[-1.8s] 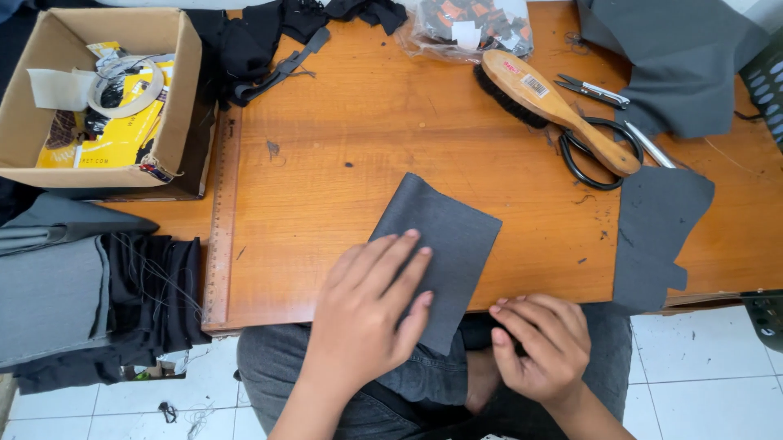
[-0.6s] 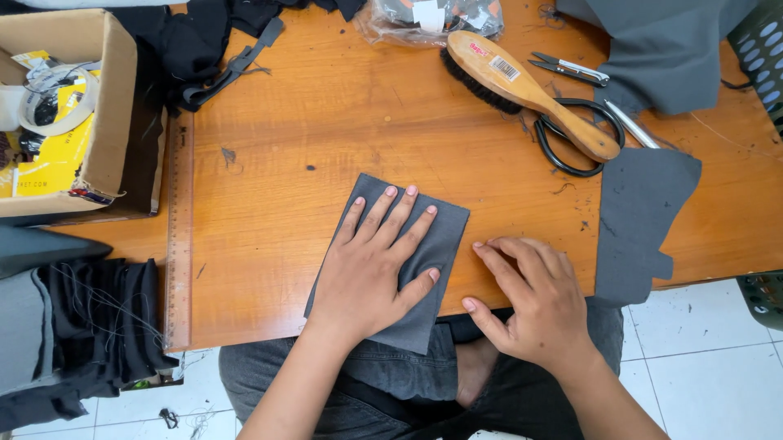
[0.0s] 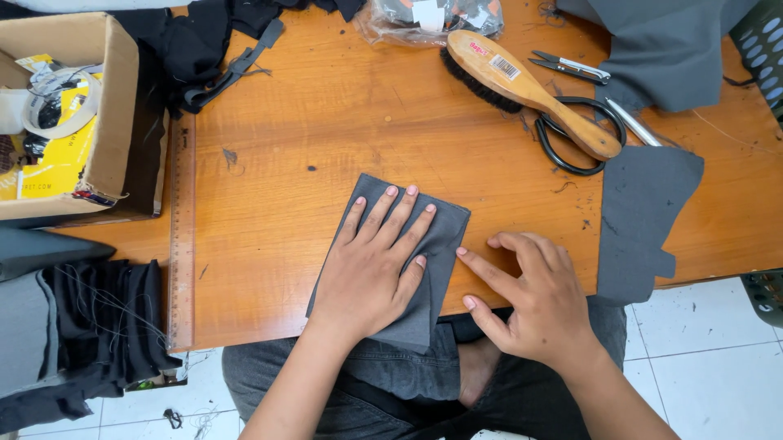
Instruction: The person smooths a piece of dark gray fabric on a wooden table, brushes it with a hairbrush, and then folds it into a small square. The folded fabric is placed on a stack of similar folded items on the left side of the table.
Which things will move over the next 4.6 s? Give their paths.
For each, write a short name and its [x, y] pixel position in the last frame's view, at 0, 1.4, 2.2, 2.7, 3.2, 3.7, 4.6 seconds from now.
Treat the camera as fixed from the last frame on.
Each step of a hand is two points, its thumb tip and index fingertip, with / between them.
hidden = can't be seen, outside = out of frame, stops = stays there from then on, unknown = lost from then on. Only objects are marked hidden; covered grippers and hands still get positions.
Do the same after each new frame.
dark gray folded fabric piece: [391, 262] [389, 262] [396, 269] [492, 439] outside outside outside
left hand: [422, 259]/[432, 208] [454, 298]/[447, 222] [415, 388]/[423, 287] outside outside outside outside
right hand: [467, 296]/[461, 252] [496, 282]/[507, 248] [518, 321]/[537, 317] outside/[610, 400] outside outside outside/[549, 418]

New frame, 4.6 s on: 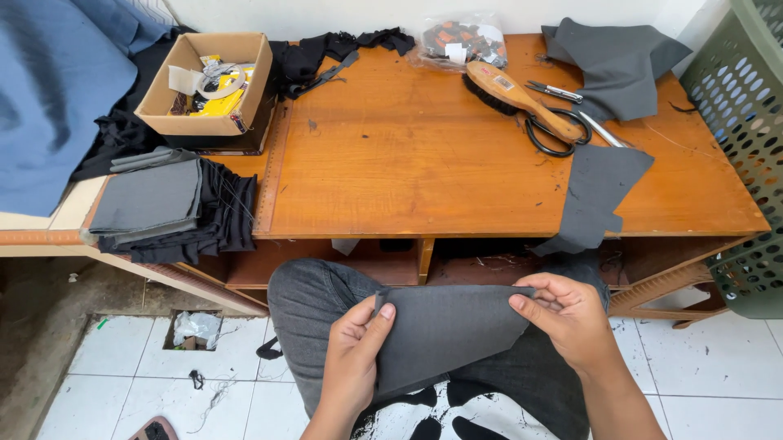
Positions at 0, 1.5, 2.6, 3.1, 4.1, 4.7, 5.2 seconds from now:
dark gray folded fabric piece: [447, 332] [461, 344] [453, 331] [438, 316] [452, 325] [429, 321] [452, 331]
left hand: [389, 308]/[408, 306] [444, 338]/[453, 326] [429, 338]/[428, 311] [403, 331]/[376, 268] [404, 299]/[408, 313] [431, 330]/[435, 301] [431, 324]/[446, 324]
right hand: [514, 302]/[513, 288] [470, 330]/[467, 330] [495, 281]/[491, 286] [471, 327]/[487, 245] [484, 297]/[477, 301] [445, 340]/[430, 317] [474, 301]/[470, 285]

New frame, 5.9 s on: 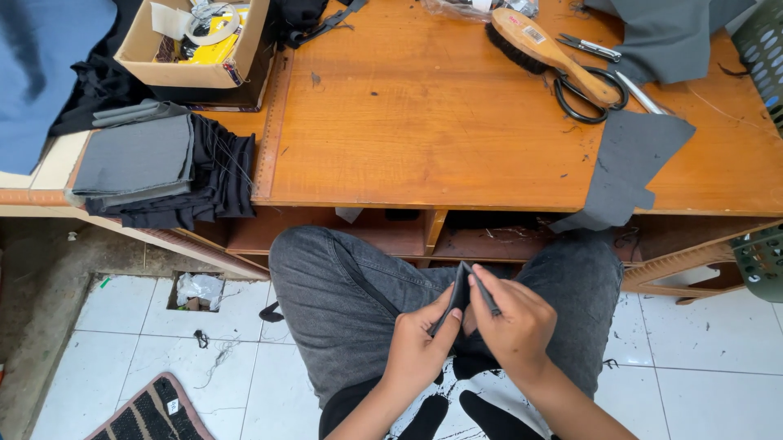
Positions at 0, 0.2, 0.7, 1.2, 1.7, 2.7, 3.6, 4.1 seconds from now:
dark gray folded fabric piece: [462, 299] [458, 293] [443, 291] [436, 283] [463, 327] [460, 319] [247, 230] [114, 144]
left hand: [456, 314]/[461, 280] [457, 306]/[459, 272] [433, 292]/[431, 264] [454, 300]/[439, 257] [447, 334]/[474, 307] [445, 304]/[459, 300] [196, 207]/[208, 204] outside/[9, 84]
right hand: [475, 277]/[475, 268] [463, 291]/[461, 268] [452, 308]/[449, 273] [432, 334]/[437, 276] [480, 323]/[476, 313] [465, 294]/[466, 246] [347, 218]/[343, 218] [170, 141]/[181, 99]

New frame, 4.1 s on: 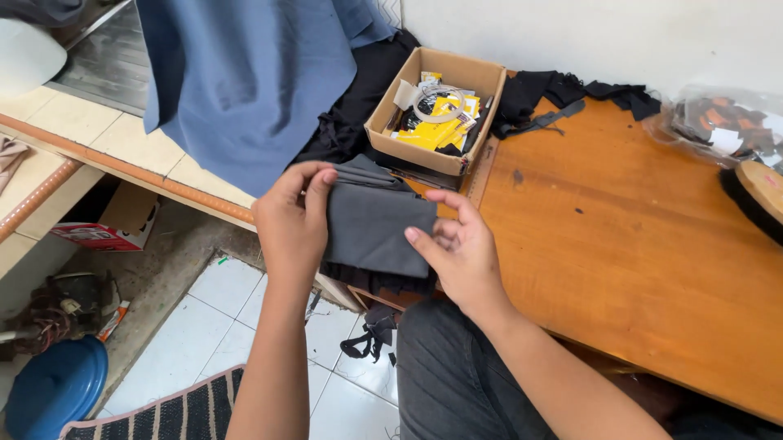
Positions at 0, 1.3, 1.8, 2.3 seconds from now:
dark gray folded fabric piece: [377, 230] [358, 211] [359, 211] [386, 202]
left hand: [326, 167]/[329, 168] [398, 235]/[387, 186] [382, 237]/[385, 205] [427, 234]/[413, 186]
right hand: [416, 235]/[433, 196] [667, 387]/[646, 388] unknown

